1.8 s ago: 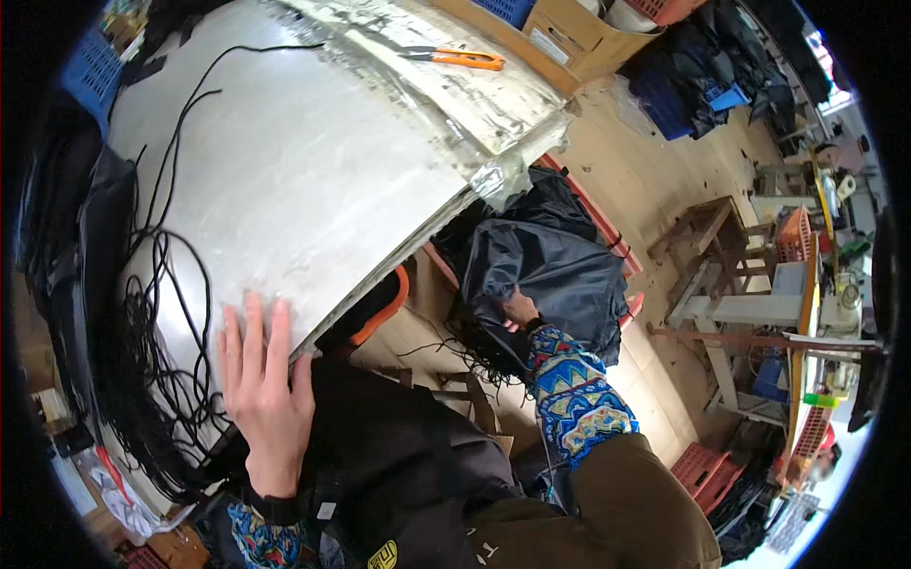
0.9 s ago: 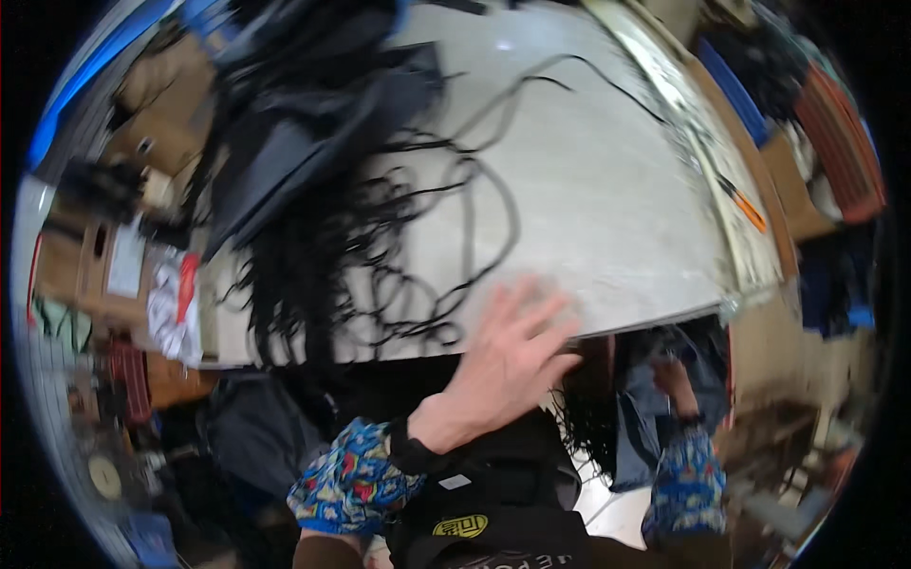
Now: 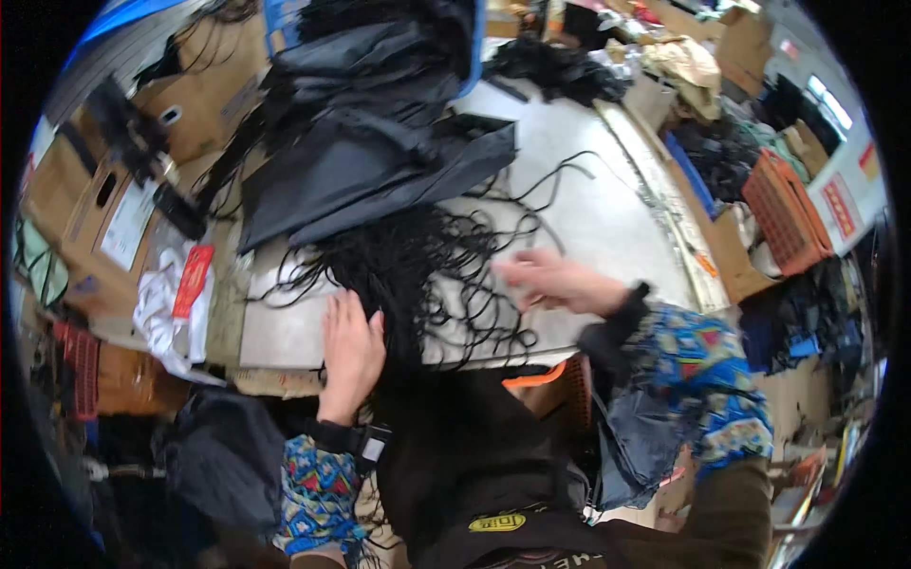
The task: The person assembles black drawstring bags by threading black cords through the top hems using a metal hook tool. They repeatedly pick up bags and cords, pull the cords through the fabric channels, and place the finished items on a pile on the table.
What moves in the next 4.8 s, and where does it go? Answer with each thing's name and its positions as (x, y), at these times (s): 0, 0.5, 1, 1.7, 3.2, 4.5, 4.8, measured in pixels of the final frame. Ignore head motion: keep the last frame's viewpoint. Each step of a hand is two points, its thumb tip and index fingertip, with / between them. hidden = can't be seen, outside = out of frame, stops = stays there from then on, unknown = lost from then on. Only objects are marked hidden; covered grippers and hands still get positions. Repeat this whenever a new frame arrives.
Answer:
bundle of black cords: (406, 263) (554, 167) (569, 147) (557, 155) (558, 174) stops
metal hook tool: hidden hidden hidden (604, 172) (587, 221) (602, 320) (609, 287)
left hand: (377, 317)/(350, 292) (421, 286)/(420, 270) (476, 316)/(470, 303) (494, 283)/(489, 273) (369, 244)/(396, 243) (452, 329)/(453, 330) (407, 364)/(409, 365)
right hand: (501, 268)/(507, 270) (582, 127)/(587, 127) (595, 163)/(606, 170) (588, 152)/(601, 162) (564, 227)/(567, 215) (517, 294)/(522, 305) (563, 232)/(562, 245)

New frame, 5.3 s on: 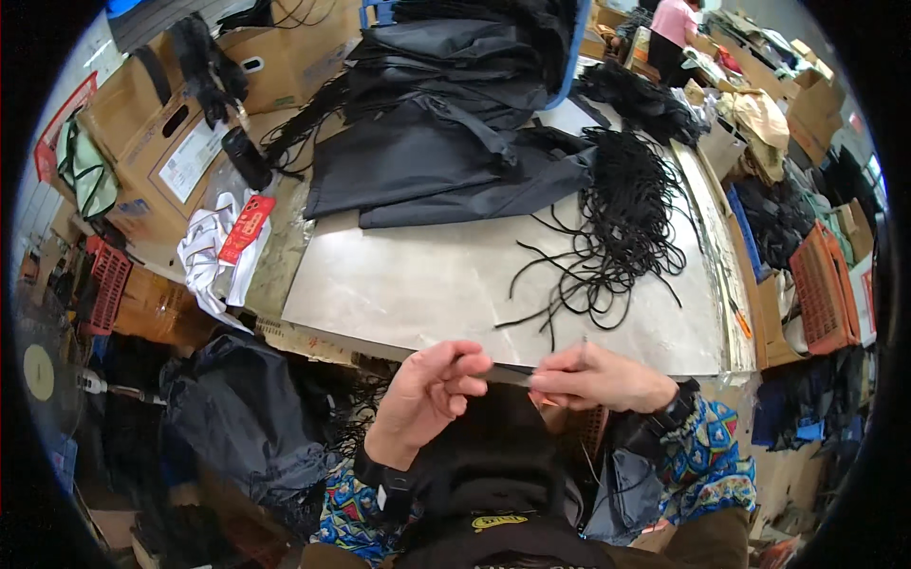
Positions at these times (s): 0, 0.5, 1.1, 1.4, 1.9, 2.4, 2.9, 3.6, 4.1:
metal hook tool: (582, 420) (543, 392) (526, 414) (526, 412) (554, 447) (647, 344) (645, 360) (604, 409) (555, 411)
black drawstring bag: (448, 171) (448, 171) (448, 171) (448, 171) (448, 171) (453, 176) (456, 239) (515, 258) (534, 256)
black cord: (512, 370) (504, 380) (515, 369) (515, 371) (487, 370) (610, 364) (598, 350) (581, 354) (578, 369)
left hand: (439, 346)/(472, 343) (470, 376)/(484, 365) (478, 401)/(485, 402) (480, 407)/(491, 401) (451, 335)/(456, 335) (414, 195)/(410, 179) (469, 315)/(475, 302) (443, 370)/(447, 371) (502, 380)/(489, 374)
right hand: (534, 386)/(534, 405) (529, 398)/(525, 367) (507, 413)/(499, 397) (510, 414)/(503, 399) (531, 447)/(529, 438) (659, 314)/(654, 312) (637, 363)/(631, 382) (586, 386)/(578, 402) (534, 397)/(526, 395)

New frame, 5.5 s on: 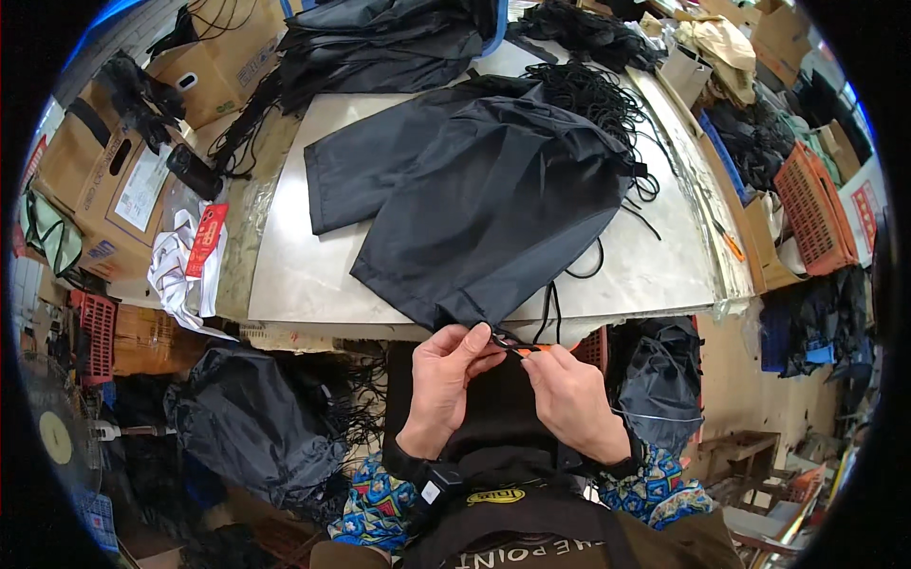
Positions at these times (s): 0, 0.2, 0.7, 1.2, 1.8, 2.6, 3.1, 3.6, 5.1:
metal hook tool: (591, 398) (595, 401) (546, 332) (418, 251) (714, 196) (579, 345) (567, 375) (578, 391) (492, 303)
black drawstring bag: (498, 206) (498, 209) (461, 198) (510, 206) (567, 168) (502, 233) (516, 201) (522, 202) (504, 210)
black cord: (549, 313) (549, 318) (614, 303) (498, 292) (659, 229) (501, 360) (463, 301) (461, 296) (473, 292)
left hand: (479, 327)/(486, 332) (493, 337)/(498, 343) (507, 319)/(512, 330) (528, 329)/(525, 333) (496, 293)/(508, 267) (445, 366)/(459, 346) (501, 346)/(508, 348) (501, 332)/(506, 339) (482, 277)/(487, 321)
right hand: (528, 367)/(537, 368) (514, 366)/(523, 363) (582, 349)/(582, 336) (555, 335)/(550, 330) (721, 194)/(696, 177) (553, 328)/(549, 329) (523, 354)/(531, 354) (540, 370)/(549, 375) (571, 357)/(565, 359)

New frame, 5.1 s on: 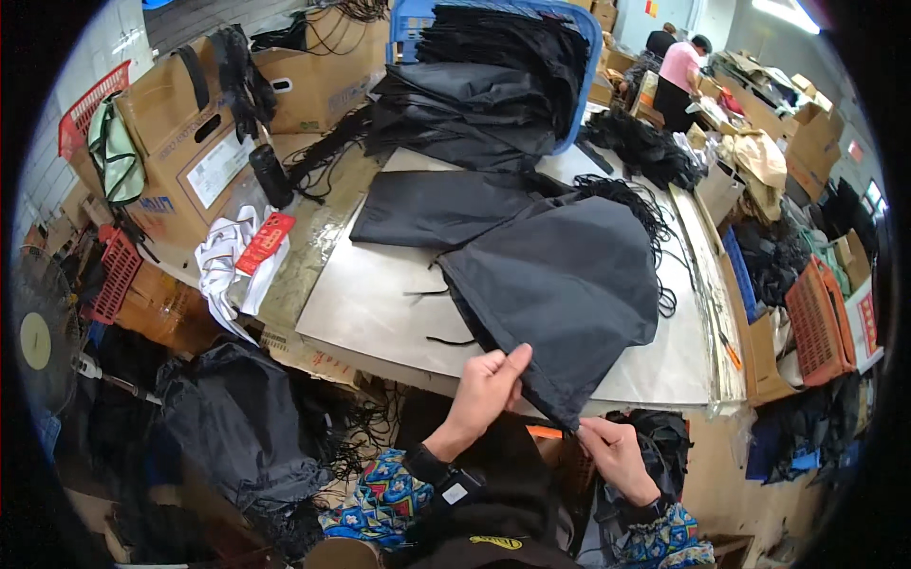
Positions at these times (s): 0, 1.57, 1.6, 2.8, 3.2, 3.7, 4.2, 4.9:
metal hook tool: (527, 373) (769, 386) (758, 385) (744, 397) (689, 422) (639, 438) (629, 394) (651, 301)
black drawstring bag: (558, 299) (629, 320) (629, 320) (629, 320) (629, 320) (653, 331) (542, 262) (380, 258)
black cord: (505, 363) (692, 319) (706, 330) (690, 389) (524, 388) (556, 372) (506, 367) (337, 359)
left hand: (527, 349)/(521, 386) (624, 341)/(616, 299) (658, 348)/(666, 309) (675, 406)/(678, 396) (447, 317)/(440, 280) (550, 322)/(537, 312) (426, 306)/(416, 321) (297, 289)/(287, 294)
right hand: (582, 428)/(575, 430) (761, 378)/(766, 359) (738, 391)/(743, 371) (739, 385)/(730, 375) (761, 390)/(770, 370) (592, 422)/(604, 389) (610, 373)/(612, 361) (637, 277)/(637, 272)

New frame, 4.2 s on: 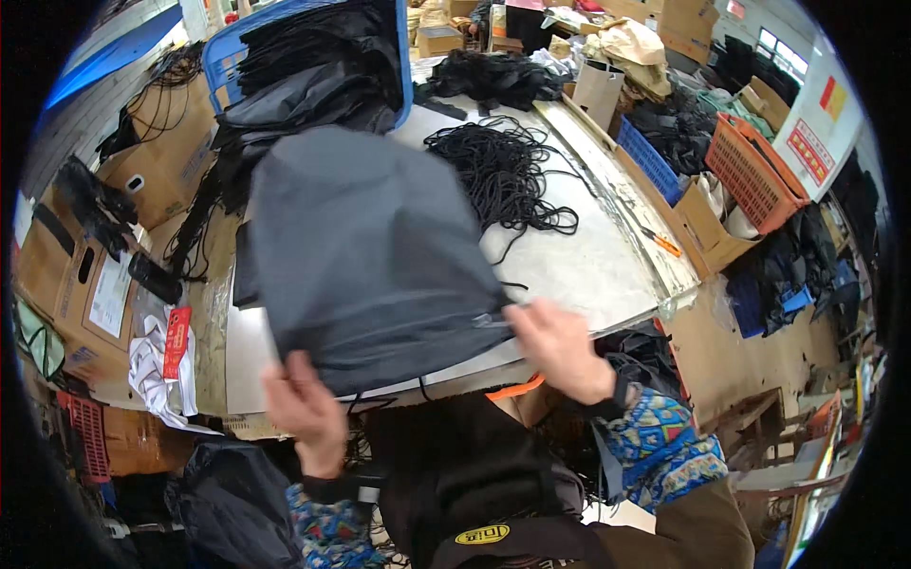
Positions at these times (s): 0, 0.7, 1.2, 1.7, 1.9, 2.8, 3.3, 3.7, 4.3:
metal hook tool: (555, 341) (551, 229) (539, 333) (571, 344) (578, 324) (465, 414) (461, 424) (478, 433) (488, 434)
black drawstring bag: (373, 263) (270, 308) (319, 263) (315, 272) stops
black cord: (406, 373) (282, 417) (316, 375) (293, 365) stops
black cord: hidden (501, 295) (538, 277) (540, 292) (506, 346) (471, 333) (501, 341) (500, 350) (498, 351)
left hand: (297, 352)/(298, 368) (216, 372)/(212, 380) (300, 328)/(284, 311) (532, 355)/(527, 336) (464, 368)/(478, 357) (418, 417)/(430, 401) (385, 415)/(394, 399) (409, 431)/(416, 420) (416, 440)/(402, 410)
right hand: (525, 328)/(520, 317) (526, 212)/(524, 206) (505, 349)/(499, 333) (537, 362)/(533, 349) (535, 342)/(542, 332) (431, 423)/(429, 434) (436, 437)/(431, 448) (445, 434)/(436, 425) (458, 439)/(446, 429)

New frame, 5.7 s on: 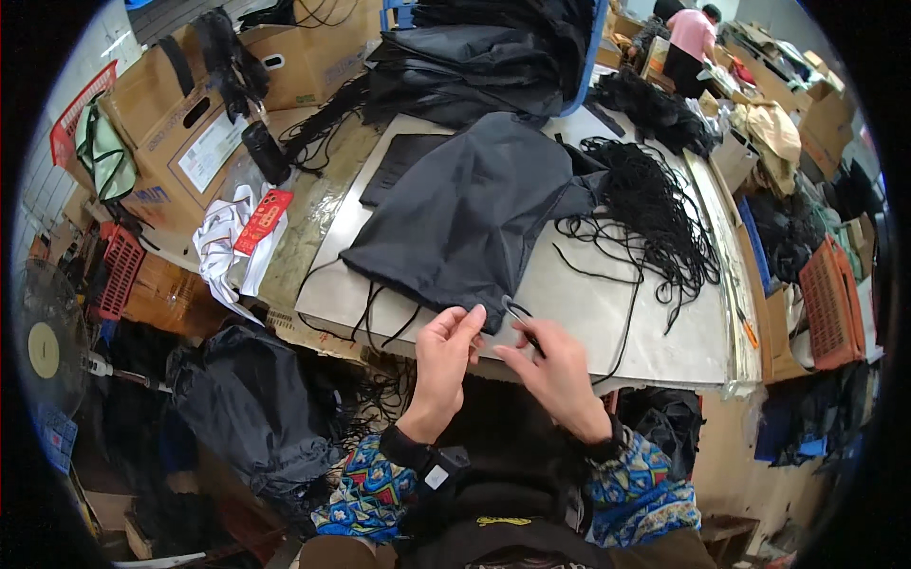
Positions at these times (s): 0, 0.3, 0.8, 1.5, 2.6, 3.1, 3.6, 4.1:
metal hook tool: (558, 358) (551, 366) (583, 389) (567, 386) (449, 168) (797, 330) (596, 419) (565, 320)
black drawstring bag: (463, 220) (456, 226) (451, 227) (450, 225) (524, 191) (608, 221) (559, 311) (550, 288)
black cord: (406, 296) (398, 315) (394, 318) (393, 315) (466, 221) (570, 323) (448, 355) (456, 324)
black cord: (623, 349) (623, 352) (625, 352) (628, 352) (553, 332) (662, 350) (462, 437) (563, 390)
left hand: (480, 308)/(481, 322) (459, 317)/(464, 328) (459, 317)/(461, 332) (466, 317)/(461, 334) (550, 318)/(545, 319) (497, 328)/(495, 321) (408, 437)/(409, 433) (504, 396)/(502, 395)
right hand: (512, 344)/(519, 332) (498, 341)/(501, 328) (525, 362)/(524, 355) (514, 370)/(509, 350) (565, 344)/(566, 337) (822, 333)/(816, 320) (583, 406)/(570, 418) (549, 298)/(543, 312)

